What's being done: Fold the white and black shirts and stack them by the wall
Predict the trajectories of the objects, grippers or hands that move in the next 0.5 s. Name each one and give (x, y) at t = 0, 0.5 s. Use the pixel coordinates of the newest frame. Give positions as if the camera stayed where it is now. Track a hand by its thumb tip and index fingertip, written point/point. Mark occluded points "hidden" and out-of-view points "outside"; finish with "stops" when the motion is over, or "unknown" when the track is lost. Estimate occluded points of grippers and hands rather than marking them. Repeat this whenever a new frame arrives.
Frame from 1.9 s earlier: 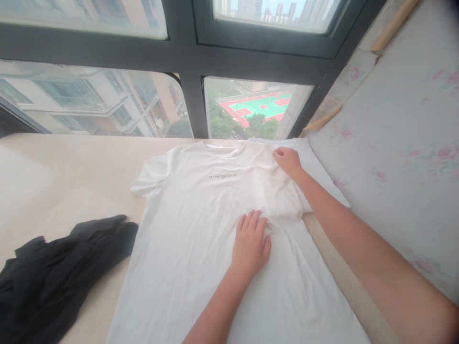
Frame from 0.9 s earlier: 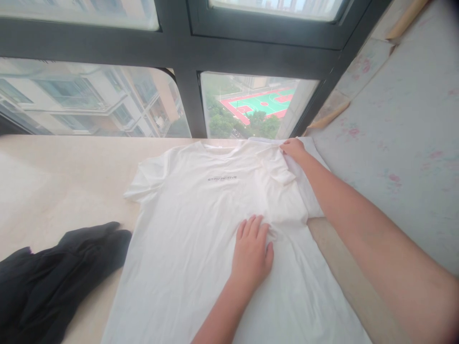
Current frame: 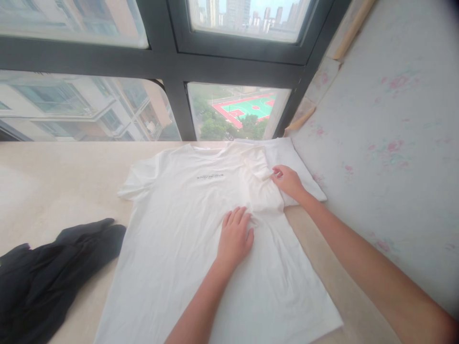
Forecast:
white T-shirt with small chest print: (209, 239) (215, 227)
left hand: (250, 230)/(253, 217) (257, 151)/(257, 146)

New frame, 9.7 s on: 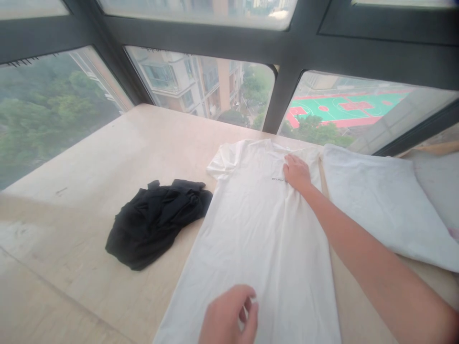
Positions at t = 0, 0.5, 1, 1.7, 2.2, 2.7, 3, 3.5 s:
white T-shirt with small chest print: (258, 239) (261, 233) (262, 228) (261, 231) (257, 231) (260, 239) (259, 238) (261, 232)
left hand: (247, 303)/(254, 301) (215, 168)/(211, 171) (211, 174)/(209, 174) (207, 174)/(205, 179) (205, 177)/(206, 175) (220, 193)/(225, 192) (234, 199)/(230, 183) (216, 177)/(218, 179)
right hand: (285, 166)/(284, 157) (279, 165)/(278, 157) (223, 151)/(221, 148) (214, 153)/(206, 148) (215, 142)/(212, 143) (264, 172)/(253, 170) (237, 163)/(229, 156) (240, 144)/(236, 144)

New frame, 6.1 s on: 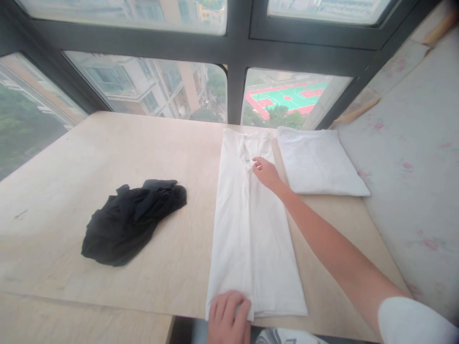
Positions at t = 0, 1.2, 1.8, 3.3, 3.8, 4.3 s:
right hand: (256, 169)/(252, 162) (287, 305)/(281, 305) (285, 306)/(280, 308) (302, 316)/(293, 314) (256, 182)/(257, 178) unknown

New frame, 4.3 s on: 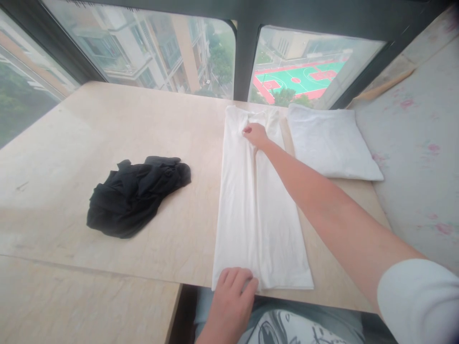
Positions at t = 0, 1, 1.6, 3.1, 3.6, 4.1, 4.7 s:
white T-shirt with small chest print: (258, 193) (261, 193) (267, 203) (263, 184) (256, 173) (258, 170) (261, 172)
left hand: (247, 287)/(257, 288) (235, 291)/(239, 278) (224, 300)/(240, 291) unknown

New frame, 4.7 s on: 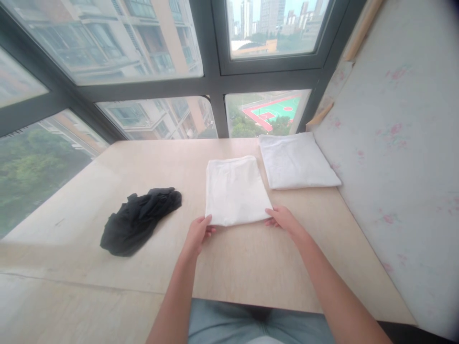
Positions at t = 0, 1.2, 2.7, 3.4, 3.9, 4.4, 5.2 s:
white T-shirt with small chest print: (236, 191) (299, 199) (296, 160) stops
left hand: (216, 216)/(214, 221) (255, 156)/(255, 164) (273, 199)/(268, 207) (269, 215)/(265, 223) (269, 215)/(265, 224) (267, 223)/(268, 227) (152, 225)/(135, 220)
right hand: (264, 210)/(264, 214) (393, 149)/(397, 159) (319, 195)/(315, 198) (290, 187)/(294, 175) (289, 187)/(290, 181) (277, 227)/(273, 228) (278, 228)/(273, 227)

